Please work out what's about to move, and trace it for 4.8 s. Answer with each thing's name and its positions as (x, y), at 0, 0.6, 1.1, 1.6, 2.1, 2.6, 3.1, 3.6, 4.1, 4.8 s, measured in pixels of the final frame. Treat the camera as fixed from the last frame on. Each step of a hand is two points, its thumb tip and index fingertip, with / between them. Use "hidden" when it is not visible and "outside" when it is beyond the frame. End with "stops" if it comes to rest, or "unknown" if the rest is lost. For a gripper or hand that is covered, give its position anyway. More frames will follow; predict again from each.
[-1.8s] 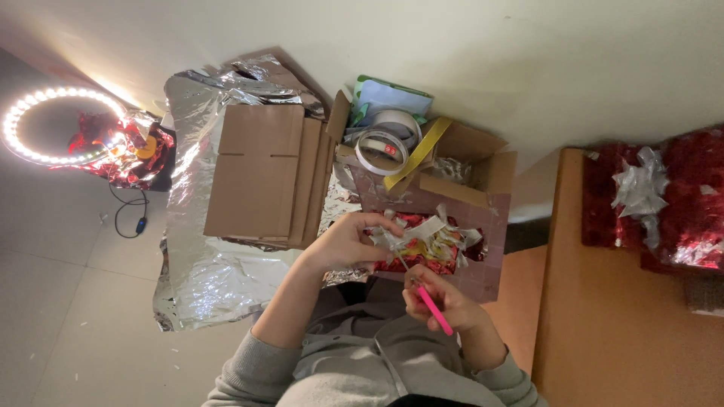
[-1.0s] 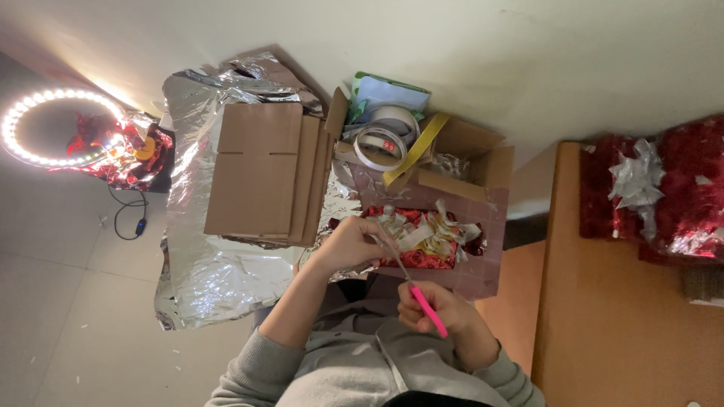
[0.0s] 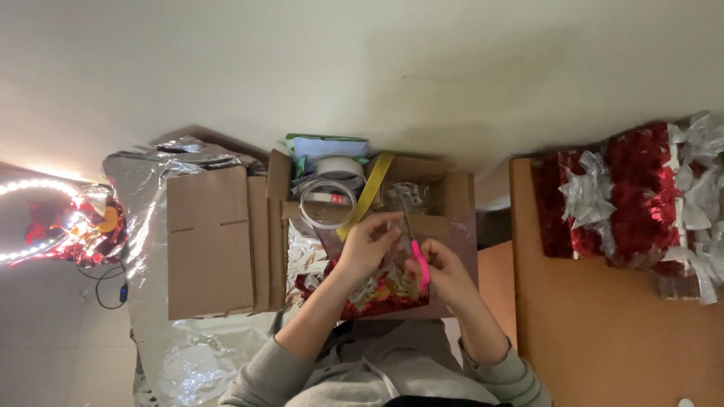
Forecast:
pink-handled scissors: (415, 249) (405, 225) (414, 220) stops
small silver ribbon piece: (393, 228) (384, 225) (394, 248) (406, 301) (402, 334) (392, 345) (393, 354) (398, 342) (397, 324) (396, 330)
left hand: (397, 232)/(400, 219) (391, 228)/(387, 211) (391, 260)/(380, 228) (396, 311)/(397, 298) (387, 335)/(387, 327) (387, 363)/(378, 336) (391, 354)/(384, 340) (398, 347)/(378, 322) (385, 331)/(388, 321) (391, 342)/(387, 331)
right hand: (404, 262)/(423, 266) (404, 215)/(406, 228) (411, 234)/(406, 219) (422, 299)/(423, 291) (413, 333)/(410, 325) (404, 359)/(404, 349) (404, 361)/(403, 363) (403, 352)/(400, 338) (411, 328)/(404, 321) (411, 343)/(409, 332)

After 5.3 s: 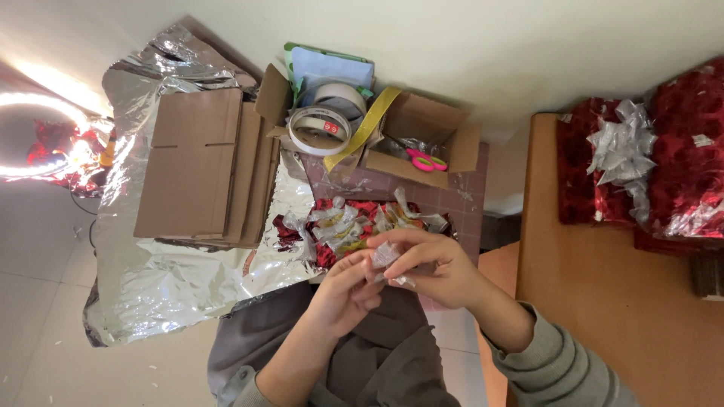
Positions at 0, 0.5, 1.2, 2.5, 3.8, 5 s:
right hand: (395, 284)/(392, 279) (391, 272)/(384, 263) (391, 269)/(385, 261) (378, 269)/(385, 267) (383, 271)/(379, 269) (382, 263)/(379, 261)

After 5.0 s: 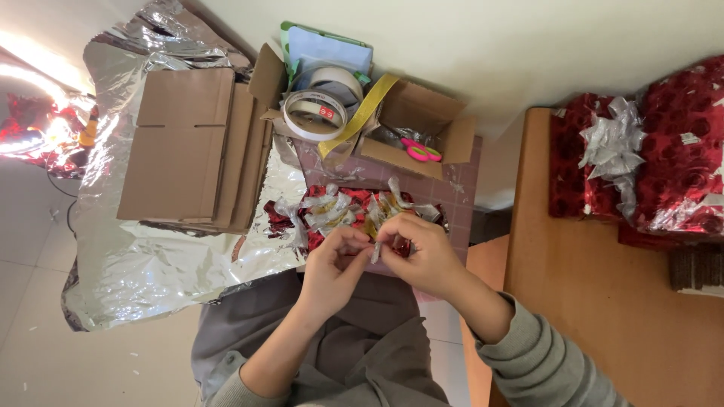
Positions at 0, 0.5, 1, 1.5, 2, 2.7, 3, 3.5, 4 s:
small silver ribbon piece: (376, 251) (377, 243) (377, 244) (373, 244) (374, 247) (361, 255) (352, 260) (346, 260) (338, 244)
left hand: (373, 251)/(366, 240) (379, 255)/(373, 249) (374, 254)/(374, 256) (363, 262)/(360, 256) (367, 265)/(357, 270) (367, 257)/(364, 255) (364, 258)/(361, 255) (359, 259)/(358, 251) (348, 250)/(349, 237)
right hand: (378, 245)/(376, 243) (382, 239)/(380, 238) (380, 238)/(380, 239) (386, 247)/(381, 245) (388, 226)/(414, 219) (376, 245)/(404, 241) (375, 245)/(396, 234) (366, 260)/(365, 250) (357, 249)/(353, 249)

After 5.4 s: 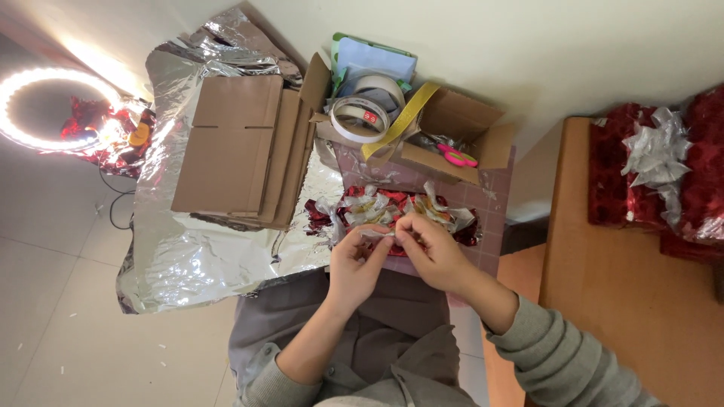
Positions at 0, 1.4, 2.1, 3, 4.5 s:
small silver ribbon piece: (382, 234) (394, 249) (402, 242) (404, 249) (400, 241)
left hand: (388, 242)/(388, 235) (395, 260)/(391, 243) (401, 259)/(400, 250) (396, 253)/(399, 253) (387, 243)/(397, 242)
right hand: (398, 232)/(394, 240) (409, 236)/(410, 238) (405, 252)/(403, 234) (406, 256)/(406, 238) (406, 237)/(403, 234)

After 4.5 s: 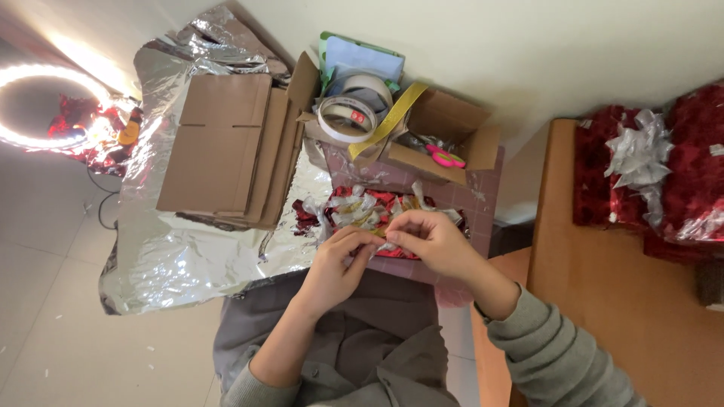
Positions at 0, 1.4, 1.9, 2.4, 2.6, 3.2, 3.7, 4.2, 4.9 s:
left hand: (371, 244)/(381, 243) (379, 234)/(379, 225) (378, 236)/(378, 222) (377, 240)/(377, 221) (377, 238)/(373, 218) (380, 243)/(375, 242) (374, 243)/(374, 240) (362, 232)/(350, 207) (308, 182)/(291, 158)
right hand: (392, 238)/(388, 235) (404, 244)/(403, 239) (402, 244)/(403, 237) (392, 249)/(391, 248) (402, 270)/(390, 246) (409, 292)/(392, 244) (384, 264)/(389, 235) (375, 221)/(376, 209) (343, 130)/(338, 123)

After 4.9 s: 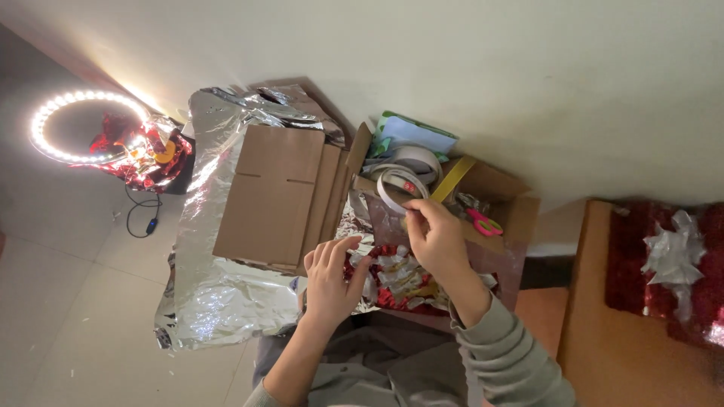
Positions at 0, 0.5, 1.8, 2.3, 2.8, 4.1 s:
thin white tape roll: (403, 191) (416, 234) (430, 232) (413, 194) (407, 194) (415, 187)
left hand: (372, 259)/(360, 237) (400, 255)/(394, 235) (383, 238)/(384, 239) (384, 210)/(389, 212) (392, 213)/(395, 214) (402, 206)/(406, 205)
right hand: (407, 214)/(403, 207) (426, 269)/(419, 260) (426, 254)/(455, 254) (439, 210)/(434, 205) (407, 209)/(421, 209) (484, 223)/(483, 213)

